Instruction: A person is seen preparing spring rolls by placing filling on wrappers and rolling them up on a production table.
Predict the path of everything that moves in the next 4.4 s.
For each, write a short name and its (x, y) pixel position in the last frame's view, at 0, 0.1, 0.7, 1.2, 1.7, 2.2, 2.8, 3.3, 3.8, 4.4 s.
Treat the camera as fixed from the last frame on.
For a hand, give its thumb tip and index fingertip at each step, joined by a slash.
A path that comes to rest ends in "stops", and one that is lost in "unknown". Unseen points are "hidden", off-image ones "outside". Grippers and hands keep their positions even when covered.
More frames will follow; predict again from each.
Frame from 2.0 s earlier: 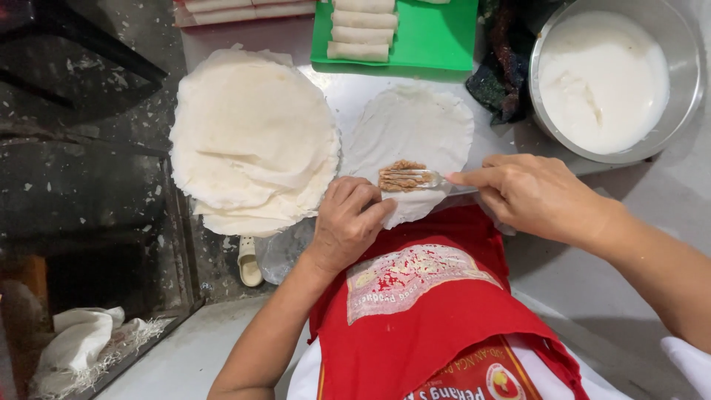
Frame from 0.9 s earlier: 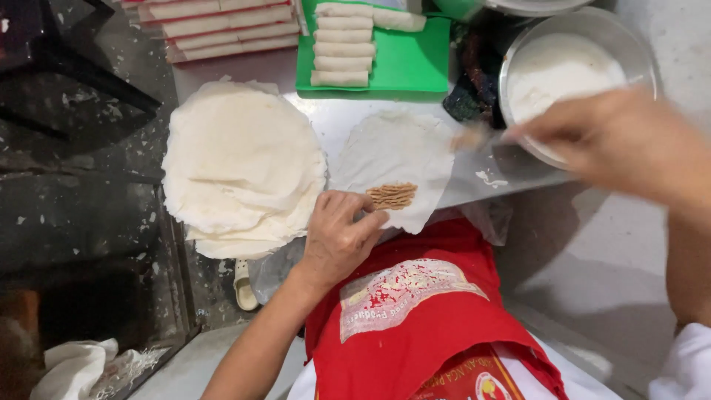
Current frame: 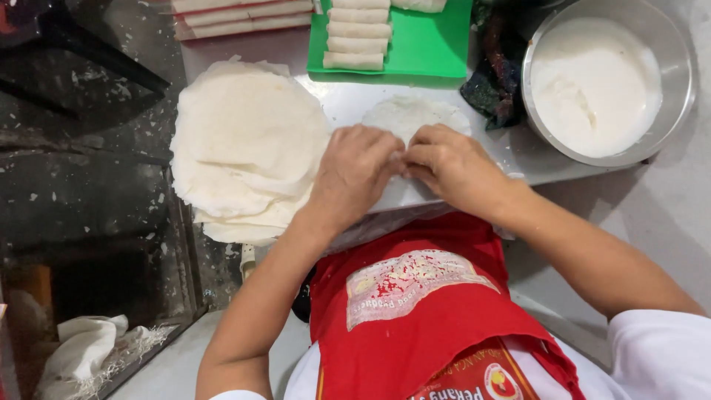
spring roll wrapper with brown filling: (411, 139) (413, 150) (414, 148) (420, 148) (398, 144) (413, 139) (413, 134) (414, 134) (414, 128) (418, 124)
left hand: (405, 163)/(402, 152) (401, 184)/(397, 180) (412, 176)/(406, 167) (410, 166)/(431, 160) (346, 170)/(353, 173) (399, 172)/(407, 167) (407, 159)/(401, 151) (395, 135)/(395, 140) (396, 135)/(395, 138) (393, 125)/(399, 125)
right hand: (407, 172)/(404, 166) (409, 177)/(411, 184) (422, 172)/(421, 174) (466, 174)/(458, 170) (418, 166)/(397, 163) (417, 169)/(409, 161) (415, 158)/(416, 156) (423, 147)/(418, 144) (426, 142)/(427, 142) (433, 128)/(431, 130)

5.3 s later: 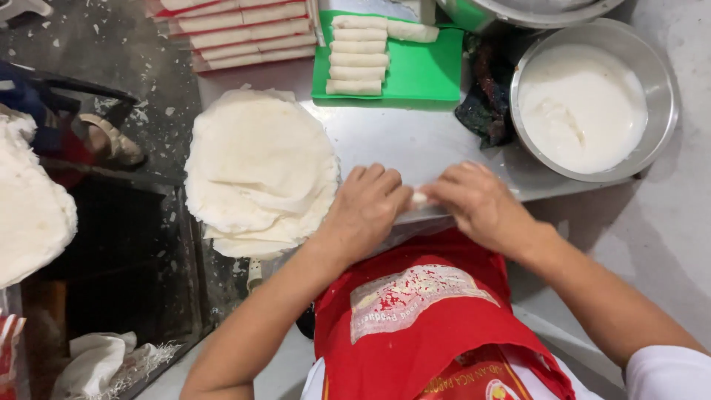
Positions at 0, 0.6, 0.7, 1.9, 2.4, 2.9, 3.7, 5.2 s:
spring roll wrapper with brown filling: (418, 198) hidden hidden (399, 93) (409, 38) stops
thin round spring roll wrapper: hidden hidden hidden hidden hidden hidden (251, 153) (393, 166)
left hand: (412, 199)/(405, 193) (372, 183)/(378, 150) (368, 171)/(371, 141) (374, 128)/(369, 103) (379, 127)/(381, 104) (379, 135)/(381, 100) (277, 202)/(257, 183) (344, 237)/(346, 239)
right hand: (434, 196)/(426, 193) (374, 163)/(364, 131) (365, 141)/(358, 118) (422, 95)/(417, 91) (430, 47)/(421, 32) (443, 74)/(438, 21) (282, 180)/(287, 186) (385, 226)/(383, 216)

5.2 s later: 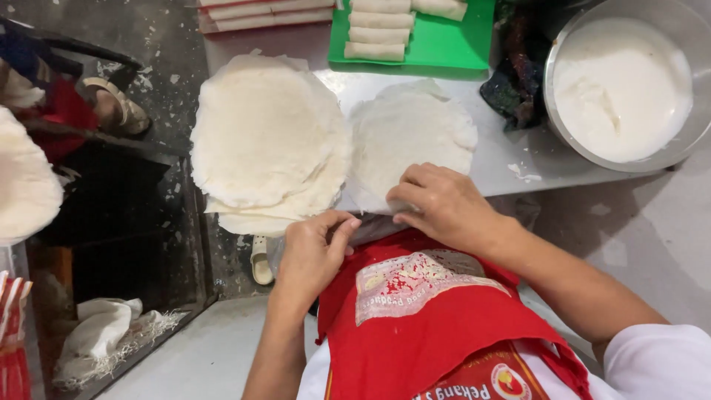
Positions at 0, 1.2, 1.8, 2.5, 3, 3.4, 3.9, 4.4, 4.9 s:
thin round spring roll wrapper: (411, 147) (420, 150) (420, 148) (442, 150) (444, 146) (444, 147) (449, 159) (454, 161) (468, 146)
left hand: (355, 220)/(357, 221) (438, 151)/(434, 129) (456, 167)/(444, 124) (430, 141)/(433, 122) (455, 147)/(453, 142) (443, 139)/(443, 143) (473, 165)/(459, 137) (454, 131)/(453, 131) (475, 144)/(463, 116)
right hand: (398, 210)/(397, 199) (454, 120)/(457, 115) (453, 153)/(458, 118) (460, 158)/(472, 111) (460, 159)/(479, 100) (458, 162)/(477, 100) (465, 153)/(480, 137) (459, 165)/(466, 149) (485, 132)/(477, 121)

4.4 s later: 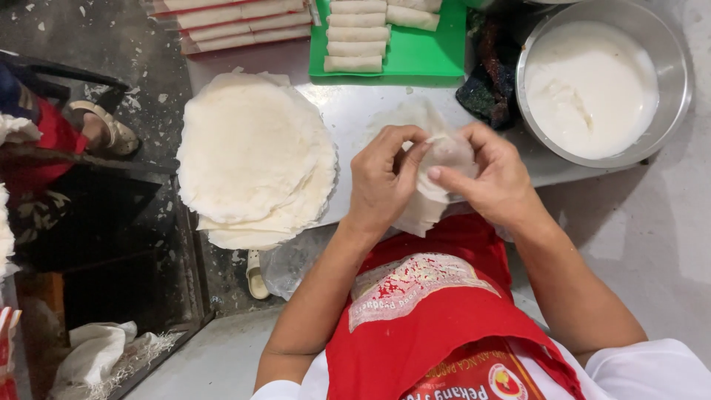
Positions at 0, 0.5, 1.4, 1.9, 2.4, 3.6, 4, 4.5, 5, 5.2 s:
thin round spring roll wrapper: (431, 167) (443, 152) (449, 157) (445, 159) (448, 144) (436, 151) (431, 164) (442, 153) (427, 162) (430, 160)
thin round spring roll wrapper: hidden hidden hidden hidden (428, 155) (415, 167) (416, 176) (420, 170) stops
left hand: (428, 139)/(427, 138) (448, 150)/(435, 124) (425, 128)/(424, 118) (424, 125)/(422, 124) (398, 122)/(407, 113) (434, 137)/(406, 115) (409, 125)/(412, 124) (428, 135)/(411, 132) (386, 116)/(388, 116) (403, 123)/(412, 112)
right hand: (437, 170)/(442, 154) (459, 138)/(450, 128) (462, 121)/(462, 114) (466, 128)/(461, 130) (459, 117)/(457, 112) (438, 135)/(441, 137) (426, 134)/(428, 112) (443, 135)/(435, 140) (420, 172)/(427, 169) (416, 157)/(430, 109)

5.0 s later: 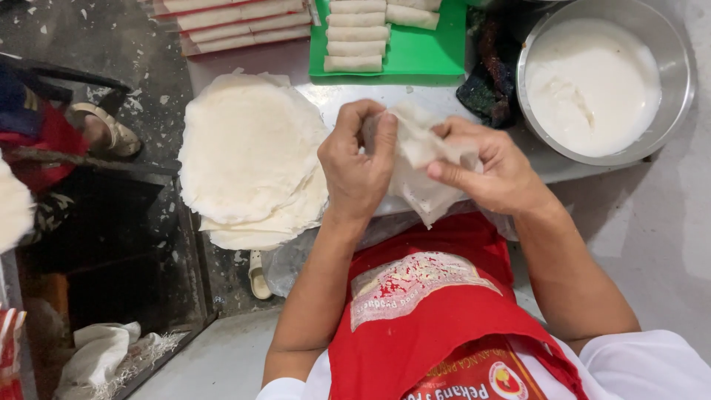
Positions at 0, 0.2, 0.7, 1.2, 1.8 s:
thin round spring roll wrapper: (428, 161) (431, 159) (434, 147) (422, 141) (466, 140)
thin round spring roll wrapper: (418, 164) (419, 169) (417, 153) (401, 150) (291, 145)
left hand: (386, 115)/(388, 115) (403, 122)/(412, 111) (382, 116)/(385, 107) (382, 109)/(387, 104) (238, 108)/(239, 108)
right hand: (420, 171)/(428, 168) (416, 156)/(431, 108) (464, 96)/(454, 100) (436, 137)/(436, 98) (491, 113)/(493, 119)

